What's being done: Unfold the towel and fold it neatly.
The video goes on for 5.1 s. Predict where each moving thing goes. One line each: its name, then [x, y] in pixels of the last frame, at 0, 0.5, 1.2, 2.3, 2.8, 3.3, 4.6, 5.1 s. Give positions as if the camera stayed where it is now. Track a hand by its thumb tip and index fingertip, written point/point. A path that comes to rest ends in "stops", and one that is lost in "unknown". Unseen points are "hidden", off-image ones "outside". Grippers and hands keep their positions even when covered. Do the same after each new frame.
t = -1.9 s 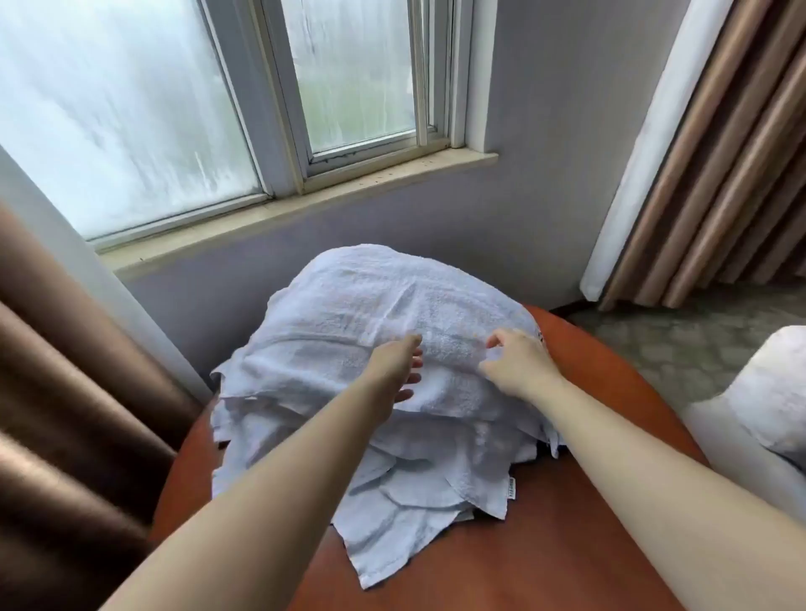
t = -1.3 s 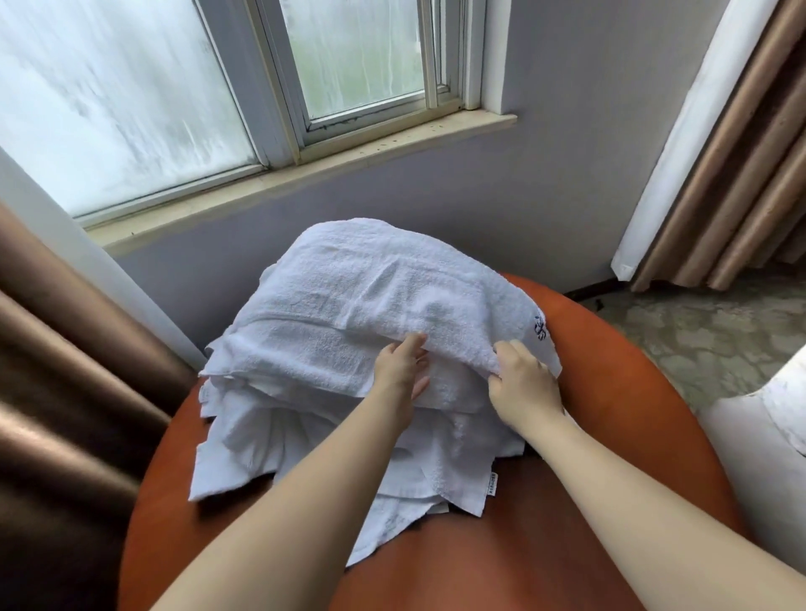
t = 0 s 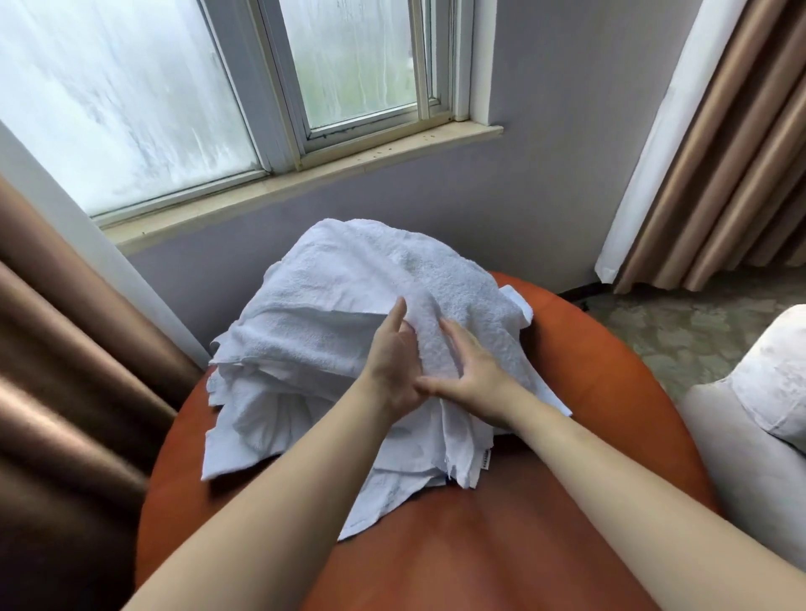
white towel with purple logo: [409, 290] [419, 283] [419, 281] [401, 297] [390, 306] [389, 326] [336, 325] [325, 331]
left hand: [408, 301]/[452, 308] [454, 403]/[456, 396] [494, 373]/[497, 344] [450, 473]/[457, 444] [404, 362]/[418, 377] [368, 418]/[368, 412] [320, 336]/[395, 363] unknown
right hand: [411, 380]/[430, 318] [523, 308]/[509, 305] [467, 340]/[471, 344] [521, 339]/[531, 330] [485, 382]/[483, 365] [458, 383]/[468, 370] [371, 375]/[331, 388] [372, 364]/[391, 389]

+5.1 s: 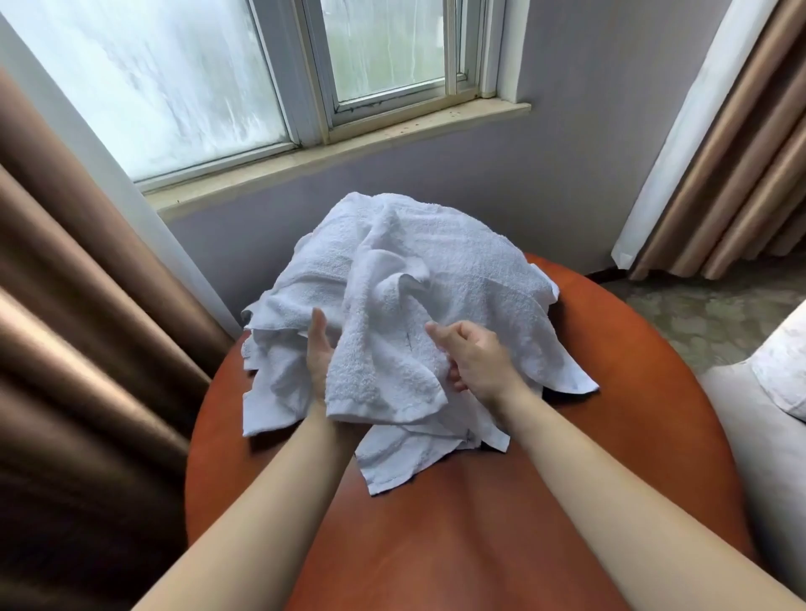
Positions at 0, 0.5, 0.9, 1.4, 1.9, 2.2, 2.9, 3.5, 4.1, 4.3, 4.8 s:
white towel with purple logo: [382, 290] [382, 288] [390, 298] [396, 296] [405, 303] [410, 305] [414, 305] [422, 304] [422, 307] [420, 310] [416, 334]
right hand: [425, 323]/[442, 347] [417, 355]/[418, 352] [445, 329]/[427, 333] [435, 316]/[457, 316] [479, 386]/[474, 386] [492, 383]/[487, 379] [500, 396]/[506, 391] [505, 415]/[517, 390] [509, 406]/[516, 401] [524, 403]/[537, 395] [515, 466]/[504, 435]

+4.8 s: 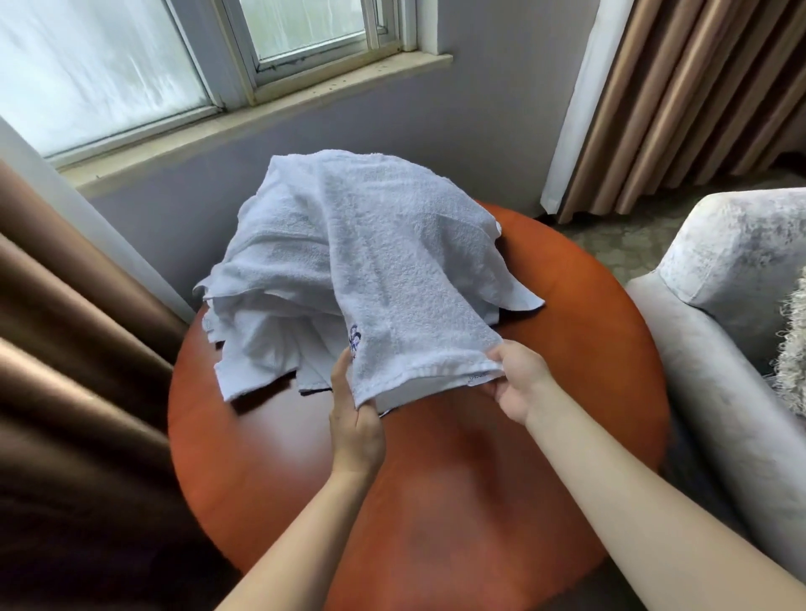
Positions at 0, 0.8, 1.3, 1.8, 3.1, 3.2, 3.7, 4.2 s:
white towel with purple logo: [384, 265] [398, 385] [394, 389] [392, 389] [452, 428] [459, 425] [453, 439] [398, 433]
left hand: [365, 392]/[356, 346] [464, 587]/[450, 504] [514, 521]/[526, 524] [534, 538]/[530, 536] [496, 464]/[486, 456] [501, 466]/[486, 449] [444, 476]/[422, 478] [361, 440]/[356, 434]
right hand: [487, 365]/[474, 343] [537, 454]/[527, 440] [550, 427]/[557, 416] [534, 469]/[522, 454] [650, 435]/[636, 415] [663, 425]/[649, 406] [609, 376]/[598, 365] [462, 382]/[456, 372]

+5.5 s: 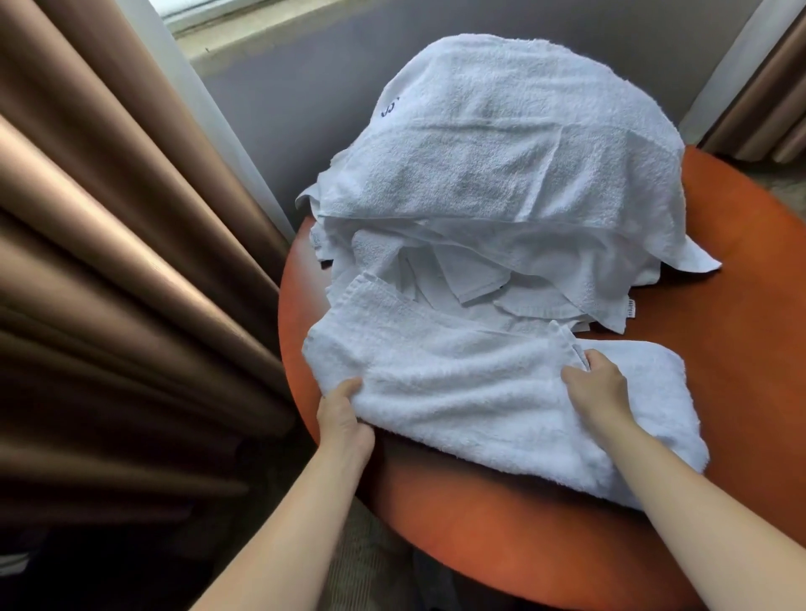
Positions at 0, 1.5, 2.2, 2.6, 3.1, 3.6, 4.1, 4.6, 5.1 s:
white towel with purple logo: [510, 397] [504, 400] [505, 395] [505, 399] [462, 396] [452, 392] [458, 394] [499, 387] [499, 395]
left hand: [372, 376]/[362, 360] [349, 312]/[349, 310] [355, 292]/[344, 301] [379, 336]/[378, 338] [360, 349]/[364, 341] [343, 375]/[355, 363] [346, 391]/[357, 357] [386, 373]/[379, 342] [393, 413]/[380, 393]
right hand: [570, 370]/[570, 376] [579, 375]/[580, 382] [578, 374]/[576, 380] [614, 356]/[613, 359] [470, 325]/[470, 312] [363, 340]/[368, 332] [383, 361]/[369, 348] [486, 379]/[482, 357] [587, 415]/[592, 383]

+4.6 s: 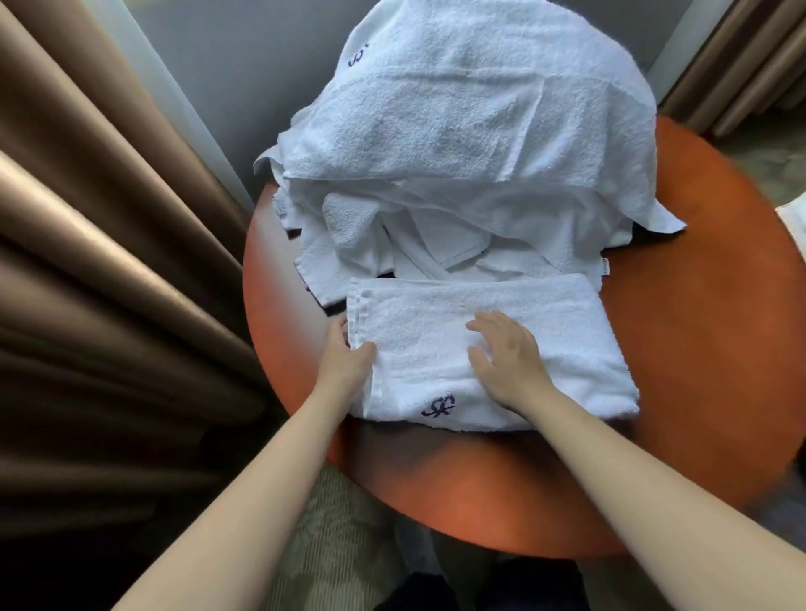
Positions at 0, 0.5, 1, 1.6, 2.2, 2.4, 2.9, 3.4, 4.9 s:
white towel with purple logo: [485, 353] [488, 360] [485, 361] [479, 359] [486, 373] [489, 376] [489, 376] [489, 376] [551, 385]
left hand: [369, 345]/[359, 314] [384, 383]/[365, 365] [362, 408]/[366, 426] [345, 392]/[350, 404] [384, 443]/[365, 445] [381, 449]/[366, 448] [415, 399]/[395, 381] [451, 420]/[417, 363] [539, 423]/[511, 361]
right hand: [473, 345]/[467, 324] [573, 374]/[576, 343] [623, 402]/[620, 389] [609, 404]/[615, 413] [627, 418]/[633, 424] [651, 427]/[649, 423] [595, 389]/[591, 364] [552, 403]/[561, 349] [640, 375]/[637, 330]

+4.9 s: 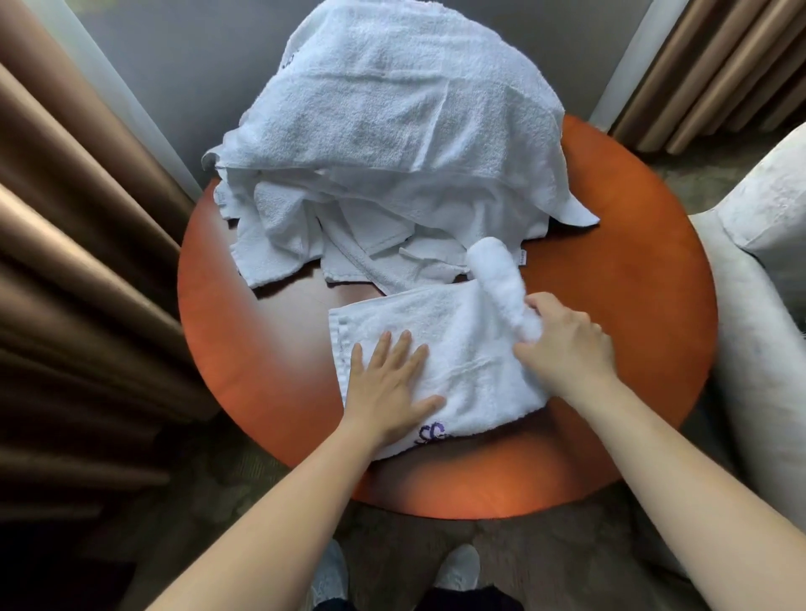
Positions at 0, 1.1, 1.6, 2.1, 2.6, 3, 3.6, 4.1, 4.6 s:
white towel with purple logo: [447, 353] [374, 362] [362, 364] [363, 370] [383, 366] [395, 370] [395, 373] [402, 369] [402, 372]
left hand: [442, 392]/[423, 337] [350, 412]/[340, 354] [298, 378]/[316, 337] [343, 364]/[345, 321] [344, 336]/[323, 359] [357, 314]/[341, 306] [337, 338]/[315, 357] [350, 397]/[353, 377] [398, 364]/[390, 321]
right hand: [524, 341]/[525, 302] [354, 412]/[354, 382] [321, 421]/[324, 395] [372, 390]/[399, 343] [434, 349]/[481, 322] [427, 386]/[464, 388] [470, 354]/[483, 364] [466, 413]/[474, 396] [412, 366]/[430, 334]

